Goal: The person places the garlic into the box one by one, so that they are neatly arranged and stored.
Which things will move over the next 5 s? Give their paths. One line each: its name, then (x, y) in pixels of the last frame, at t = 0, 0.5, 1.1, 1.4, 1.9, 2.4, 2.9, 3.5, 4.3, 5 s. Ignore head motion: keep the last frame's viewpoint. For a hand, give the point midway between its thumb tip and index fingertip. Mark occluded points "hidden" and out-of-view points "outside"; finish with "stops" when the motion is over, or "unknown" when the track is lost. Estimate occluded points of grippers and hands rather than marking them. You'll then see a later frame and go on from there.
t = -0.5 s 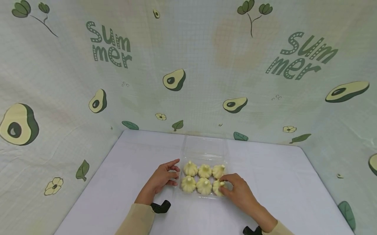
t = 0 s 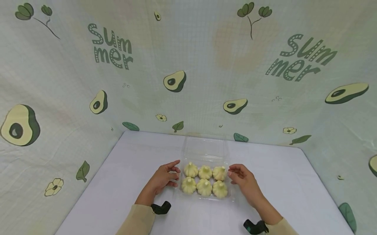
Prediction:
right hand: (230, 173) (233, 170) (232, 170) (232, 171) (232, 169) (231, 170) (232, 172) (232, 172) (231, 177) (230, 198)

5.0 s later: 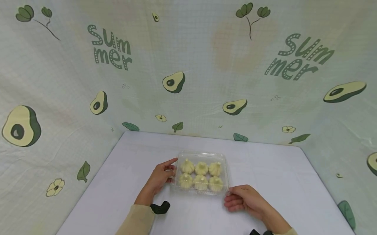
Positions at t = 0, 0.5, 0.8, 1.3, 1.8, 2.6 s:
left hand: (177, 167) (174, 167) (174, 173) (175, 192) (175, 192) (179, 186)

